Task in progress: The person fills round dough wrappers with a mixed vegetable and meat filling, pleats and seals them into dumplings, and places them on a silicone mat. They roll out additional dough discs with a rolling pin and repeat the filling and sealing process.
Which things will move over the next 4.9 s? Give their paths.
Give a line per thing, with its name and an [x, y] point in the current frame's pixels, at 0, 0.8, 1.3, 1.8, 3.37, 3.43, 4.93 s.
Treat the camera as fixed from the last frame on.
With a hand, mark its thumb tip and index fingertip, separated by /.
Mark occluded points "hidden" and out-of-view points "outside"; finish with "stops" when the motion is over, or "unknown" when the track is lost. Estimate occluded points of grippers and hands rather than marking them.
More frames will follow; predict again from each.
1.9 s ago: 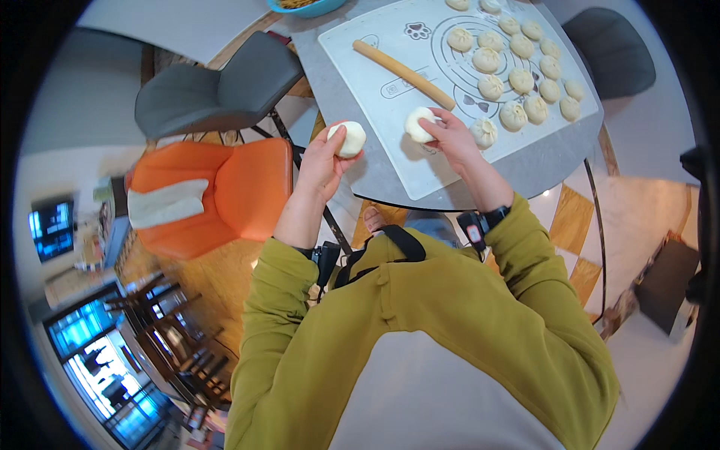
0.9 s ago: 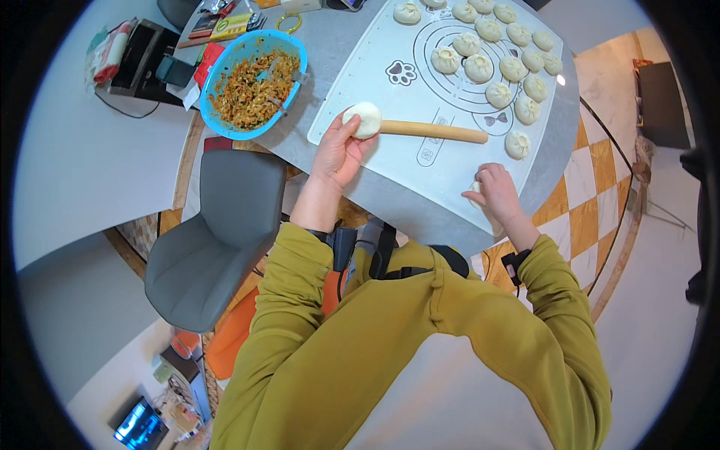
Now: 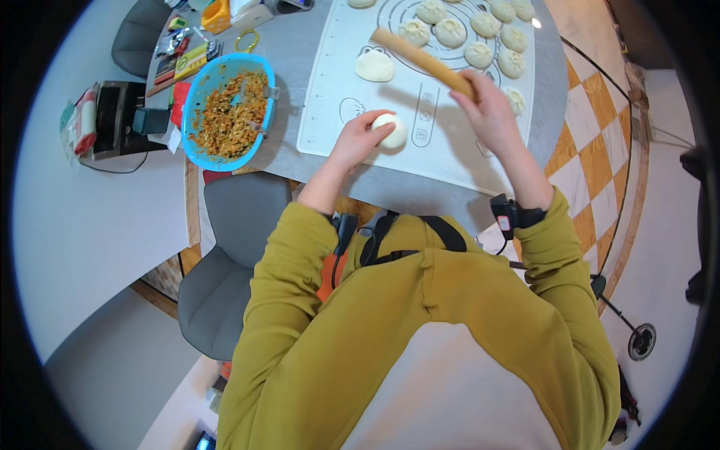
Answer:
round white dough piece: [390, 130] [409, 135] [382, 121] [415, 140] [446, 139] [447, 137] [408, 130]
wooden rolling pin: [428, 63] [502, 91] [454, 101] [468, 122] [468, 122] [468, 122] [493, 110]
left hand: [392, 126]/[393, 114] [438, 113]/[428, 88] [363, 69]/[417, 74] [391, 85]/[421, 99] [416, 110]/[419, 95] [415, 121]/[419, 99] [406, 130]/[409, 107]
right hand: [453, 97]/[460, 78] [514, 128]/[524, 118] [467, 128]/[477, 112] [418, 152]/[416, 125] [447, 136]/[445, 131] [449, 133]/[447, 126] [506, 154]/[512, 135]

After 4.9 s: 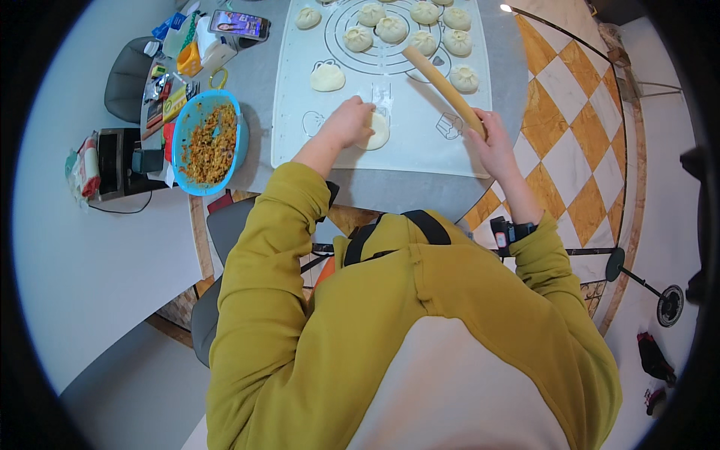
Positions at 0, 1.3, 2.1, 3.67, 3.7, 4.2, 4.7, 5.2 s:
wooden rolling pin: [448, 91] [390, 148] [379, 121] [391, 147] [389, 144] [394, 150] [388, 141] [381, 126]
left hand: [371, 131]/[371, 109] [370, 124]/[366, 119] [367, 114]/[363, 108] [361, 120]/[355, 116] [360, 121]/[354, 116] [362, 115]/[358, 111] [372, 121]/[365, 114] [370, 117]/[363, 113]
right hand: [470, 131]/[471, 111] [397, 134]/[398, 106] [372, 92]/[373, 64] [398, 141]/[401, 110] [393, 133]/[396, 102] [400, 144]/[400, 115] [390, 127]/[392, 100] [372, 106]/[373, 77]

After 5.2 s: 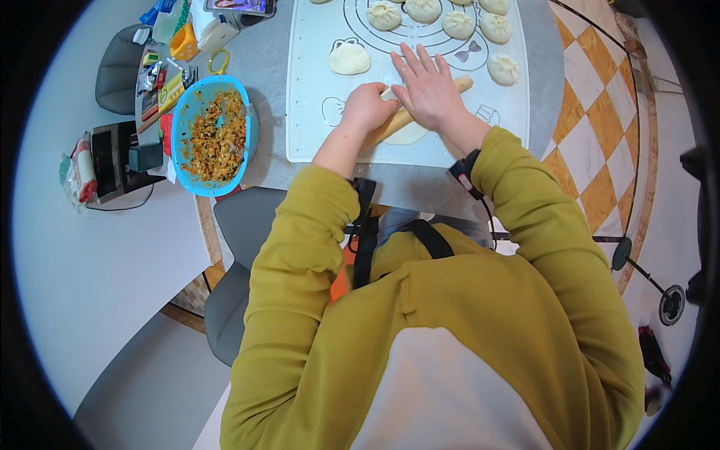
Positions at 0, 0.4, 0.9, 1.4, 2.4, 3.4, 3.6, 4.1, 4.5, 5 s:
round white dough piece: [405, 128] [403, 115] [403, 115] [404, 118] [397, 124] [384, 99] [375, 91] [423, 79] [408, 94] [186, 124]
wooden rolling pin: [409, 114] [422, 137] [432, 145] [424, 138] [408, 112] [430, 141] [421, 123] [392, 97] stops
left hand: [397, 105]/[389, 98] [394, 120]/[387, 113] [398, 110]/[392, 104] [398, 111]/[390, 107] [386, 108]/[376, 104] [372, 88]/[377, 80] [360, 83]/[366, 67] [375, 72]/[404, 74] [364, 80]/[392, 63] [152, 142]/[170, 106]
right hand: [401, 92]/[402, 60] [428, 126]/[431, 93] [437, 141]/[442, 107] [425, 124]/[431, 90] [398, 82]/[405, 51] [439, 144]/[441, 111] [428, 110]/[431, 83] [427, 68]/[416, 64] [449, 81]/[443, 70] [300, 116]/[275, 86]

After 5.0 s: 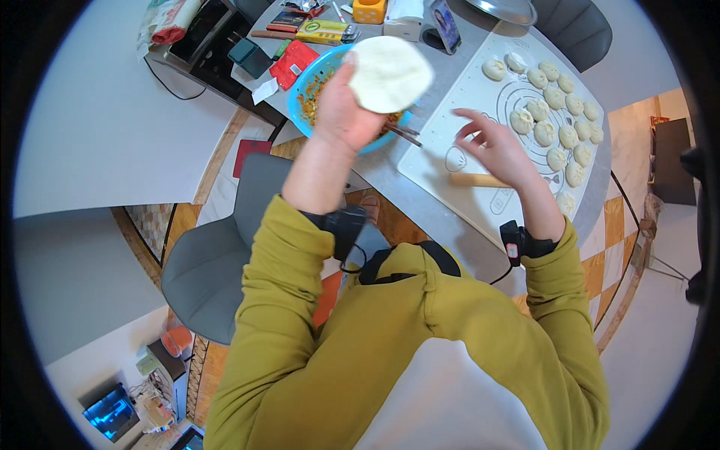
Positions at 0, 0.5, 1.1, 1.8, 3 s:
round white dough piece: [389, 74] [308, 85] [309, 88] [311, 92] [335, 90]
metal filling spoon: [393, 98] [400, 102] [396, 87] [404, 97] [390, 72]
left hand: [353, 54]/[383, 47] [279, 76]/[303, 67] unknown
right hand: [462, 150]/[458, 115] [425, 126]/[434, 107] [414, 77]/[421, 77] [409, 96]/[405, 89] [402, 84]/[402, 74]

